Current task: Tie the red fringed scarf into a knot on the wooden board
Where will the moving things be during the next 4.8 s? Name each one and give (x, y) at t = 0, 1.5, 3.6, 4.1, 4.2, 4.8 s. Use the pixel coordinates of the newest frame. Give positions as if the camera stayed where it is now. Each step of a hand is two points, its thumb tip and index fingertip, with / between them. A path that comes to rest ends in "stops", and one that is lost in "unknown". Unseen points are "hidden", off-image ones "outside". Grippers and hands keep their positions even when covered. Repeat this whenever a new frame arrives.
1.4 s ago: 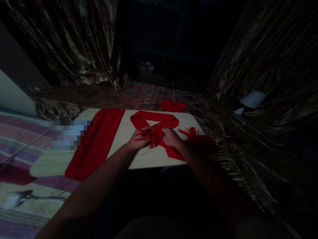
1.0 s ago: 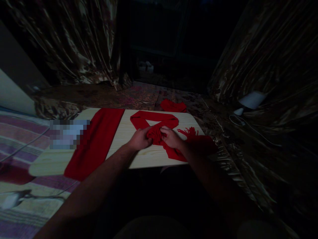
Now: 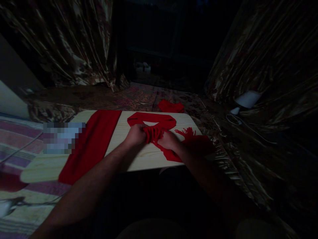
left hand: (146, 133)/(151, 131) (147, 136)/(150, 136) (155, 145)/(156, 134) (154, 140)/(154, 133) (147, 133)/(148, 126) (150, 130)/(148, 127)
right hand: (157, 139)/(155, 132) (180, 134)/(179, 129) (196, 102)/(195, 94) (170, 112)/(170, 104) (163, 116)/(162, 112) (155, 127)/(155, 123)

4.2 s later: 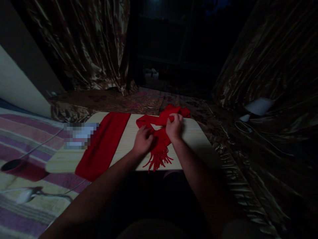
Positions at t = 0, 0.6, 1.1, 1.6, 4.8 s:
left hand: (154, 135)/(155, 129) (157, 133)/(156, 130) (155, 136)/(154, 127) (153, 134)/(154, 122) (150, 135)/(148, 133)
right hand: (170, 121)/(169, 116) (161, 130)/(162, 127) (164, 123)/(163, 120) (157, 126)/(156, 126) unknown

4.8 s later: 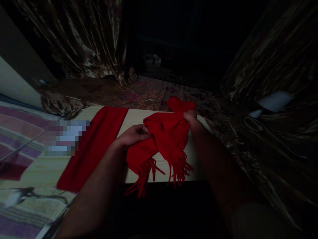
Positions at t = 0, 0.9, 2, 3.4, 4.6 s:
red fringed scarf: (163, 133) (173, 136) (168, 138) (171, 137) (159, 135)
left hand: (151, 138)/(148, 135) (178, 136)/(176, 135) (183, 140)/(178, 136) (169, 120)/(166, 118) (149, 137)/(147, 133)

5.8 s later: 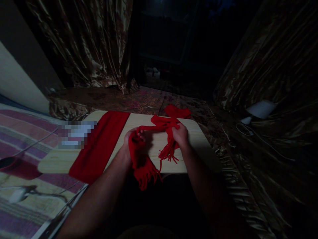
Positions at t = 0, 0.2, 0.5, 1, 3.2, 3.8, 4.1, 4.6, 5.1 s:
red fringed scarf: (162, 129) (162, 131) (165, 131) (169, 129) (156, 137) stops
right hand: (173, 128)/(173, 126) (173, 128)/(173, 126) (172, 128)/(172, 124) (176, 129)/(176, 125) (161, 141)/(163, 131) (158, 141)/(157, 132) (166, 135)/(162, 137) (148, 152)/(151, 134) (148, 149)/(153, 143)

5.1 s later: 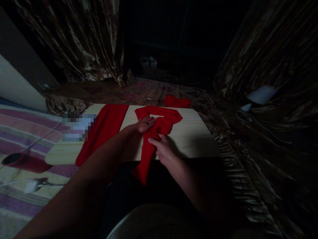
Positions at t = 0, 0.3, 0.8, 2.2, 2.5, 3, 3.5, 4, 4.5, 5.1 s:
right hand: (148, 138)/(154, 132) (144, 155)/(148, 149) (192, 129)/(191, 130) (157, 158)/(160, 144) (158, 143)/(158, 143) (178, 151)/(171, 149) (199, 148)/(194, 141) (190, 132)/(186, 130) (183, 132)/(182, 131) (178, 131)/(178, 134)

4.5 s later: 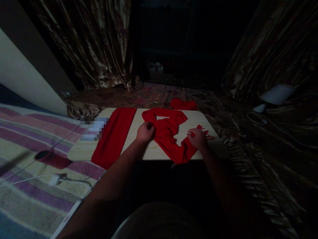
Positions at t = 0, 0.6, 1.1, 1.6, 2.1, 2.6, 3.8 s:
right hand: (189, 134)/(187, 132) (183, 133)/(184, 136) (165, 137)/(166, 134) (174, 129)/(170, 130) (163, 126)/(158, 123) (175, 114)/(177, 110) (178, 111)/(178, 109)

